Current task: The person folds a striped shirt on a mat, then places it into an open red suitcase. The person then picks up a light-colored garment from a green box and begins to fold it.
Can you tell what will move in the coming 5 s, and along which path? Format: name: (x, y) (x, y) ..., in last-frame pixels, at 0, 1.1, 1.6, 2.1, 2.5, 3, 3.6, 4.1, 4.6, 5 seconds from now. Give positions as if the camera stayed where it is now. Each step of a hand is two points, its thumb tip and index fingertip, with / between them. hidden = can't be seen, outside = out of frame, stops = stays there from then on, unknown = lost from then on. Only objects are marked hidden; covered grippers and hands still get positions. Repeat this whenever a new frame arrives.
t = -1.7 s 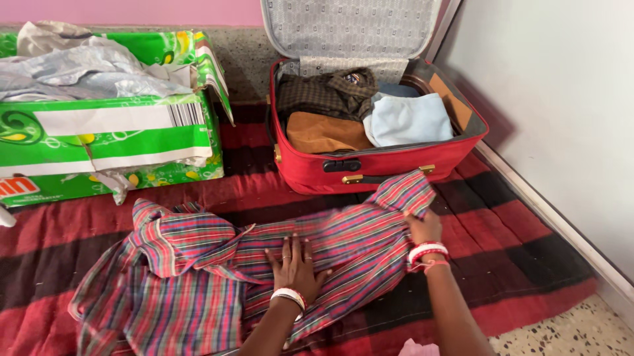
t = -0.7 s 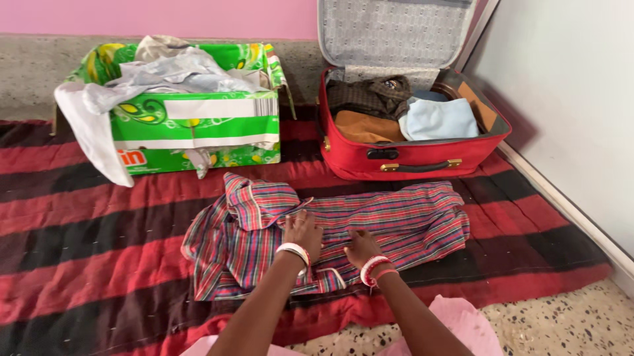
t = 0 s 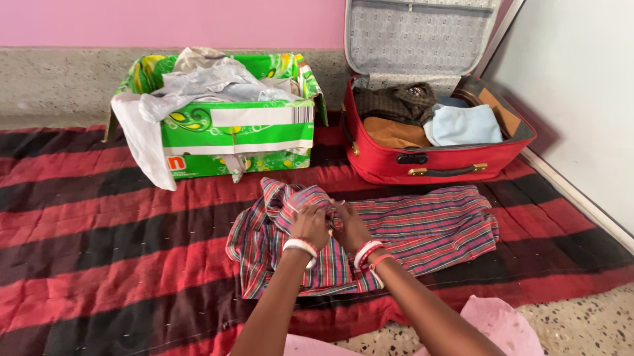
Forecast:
left hand: (329, 228)/(324, 212) (318, 242)/(319, 218) (316, 245)/(315, 225) (312, 255)/(314, 247) (312, 236)/(321, 205) (303, 252)/(299, 242) (333, 244)/(316, 233) (308, 201)/(317, 204) (295, 189)/(298, 184) (279, 167)/(285, 164)
right hand: (335, 232)/(332, 203) (403, 169)/(395, 167) (366, 222)/(362, 220) (338, 235)/(344, 234) (329, 244)/(321, 239) (373, 257)/(374, 247) (366, 204)/(355, 194) (345, 193)/(348, 196) (349, 190)/(342, 188) (366, 173)/(359, 174)

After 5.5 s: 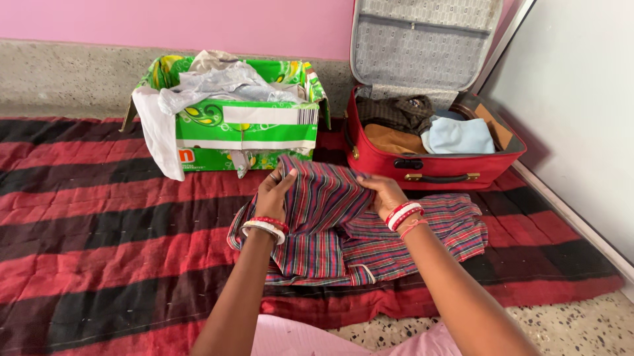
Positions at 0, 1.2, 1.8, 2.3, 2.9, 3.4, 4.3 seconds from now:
striped shirt: (352, 225) (353, 227) (355, 236) (354, 247) (353, 234) stops
left hand: (292, 174)/(293, 166) (304, 184)/(278, 159) (319, 234)/(294, 246) (308, 248)/(298, 262) (295, 204)/(306, 208) (311, 201)/(308, 209) (311, 208)/(305, 206)
right hand: (365, 175)/(359, 174) (365, 178)/(360, 174) (360, 213)/(355, 214) (332, 237)/(339, 241) (347, 208)/(342, 196) (352, 194)/(345, 194) (366, 182)/(361, 174)

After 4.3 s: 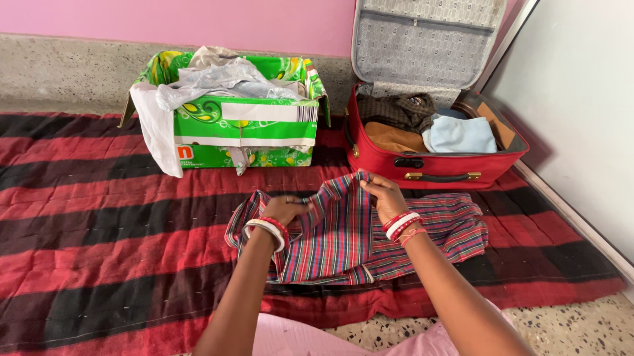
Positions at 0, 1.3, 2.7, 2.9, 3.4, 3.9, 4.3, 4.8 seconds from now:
left hand: (309, 208)/(303, 206) (298, 197)/(273, 174) (301, 207)/(309, 196) (306, 205)/(271, 174) (299, 216)/(288, 202) (283, 231)/(264, 228) (288, 235)/(264, 222) (275, 222)/(263, 220)
right hand: (365, 182)/(359, 173) (346, 218)/(340, 192) (332, 221)/(335, 205) (340, 200)/(339, 199) (343, 198)/(342, 194) (340, 228)/(342, 222) (336, 233)/(345, 238) (345, 230)/(347, 233)

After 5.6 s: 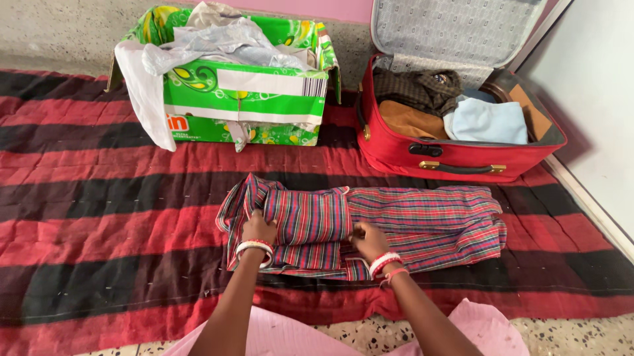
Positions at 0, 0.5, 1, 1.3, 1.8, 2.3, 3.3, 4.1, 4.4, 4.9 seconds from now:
left hand: (275, 222)/(261, 217) (284, 222)/(266, 208) (260, 211)/(251, 209) (257, 196)/(258, 216) (258, 197)/(255, 206) (260, 203)/(245, 206) (267, 181)/(268, 181) (305, 194)/(299, 181) (354, 235)/(347, 224) (353, 239)/(355, 221)
right hand: (351, 237)/(353, 234) (324, 249)/(336, 207) (324, 220)/(312, 205) (331, 195)/(322, 179) (326, 232)/(304, 218) (320, 240)/(309, 229) (337, 192)/(334, 186) (353, 201)/(352, 189) (397, 233)/(394, 217) (429, 237)/(430, 222)

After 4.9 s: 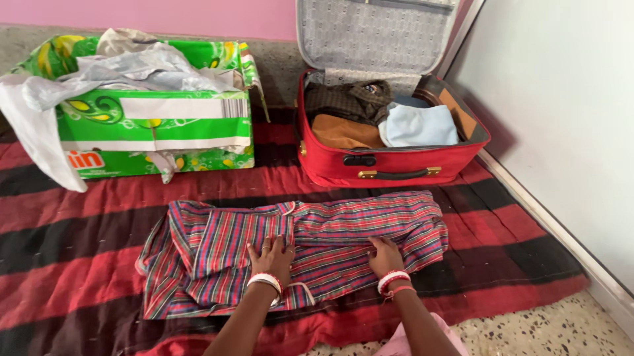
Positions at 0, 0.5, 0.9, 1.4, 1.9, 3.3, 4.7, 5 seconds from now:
striped shirt: (295, 253) (288, 252) (286, 253) (286, 257) (256, 257) (259, 255) (277, 253) (274, 252)
left hand: (288, 267)/(289, 247) (332, 258)/(334, 240) (367, 246)/(366, 228) (349, 255)/(343, 233) (302, 254)/(296, 233) (319, 274)/(297, 233) (312, 273)/(309, 251) (310, 275)/(304, 255)
right hand: (371, 252)/(370, 235) (388, 235)/(395, 223) (395, 223)/(427, 215) (390, 225)/(403, 222) (346, 241)/(344, 228) (358, 227)/(369, 229) (341, 242)/(349, 225) (330, 249)/(326, 244)

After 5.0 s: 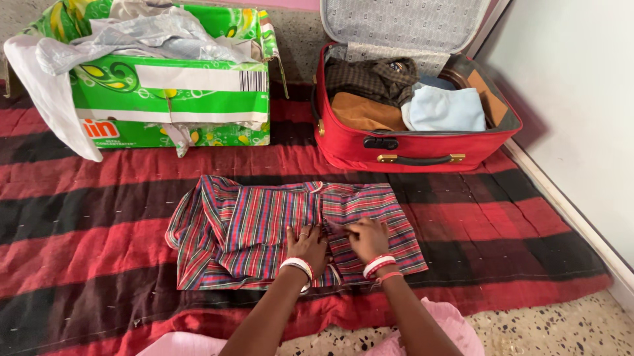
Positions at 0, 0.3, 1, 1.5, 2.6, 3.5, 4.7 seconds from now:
left hand: (330, 259)/(324, 239) (321, 238)/(322, 230) (343, 226)/(325, 223) (328, 224)/(313, 214) (324, 232)/(322, 224) (324, 221)/(316, 212) (280, 249)/(270, 223)
right hand: (351, 235)/(347, 229) (355, 233)/(349, 226) (364, 222)/(364, 215) (369, 222)/(374, 208) (361, 234)/(359, 225) (376, 230)/(374, 222) (316, 242)/(326, 219)

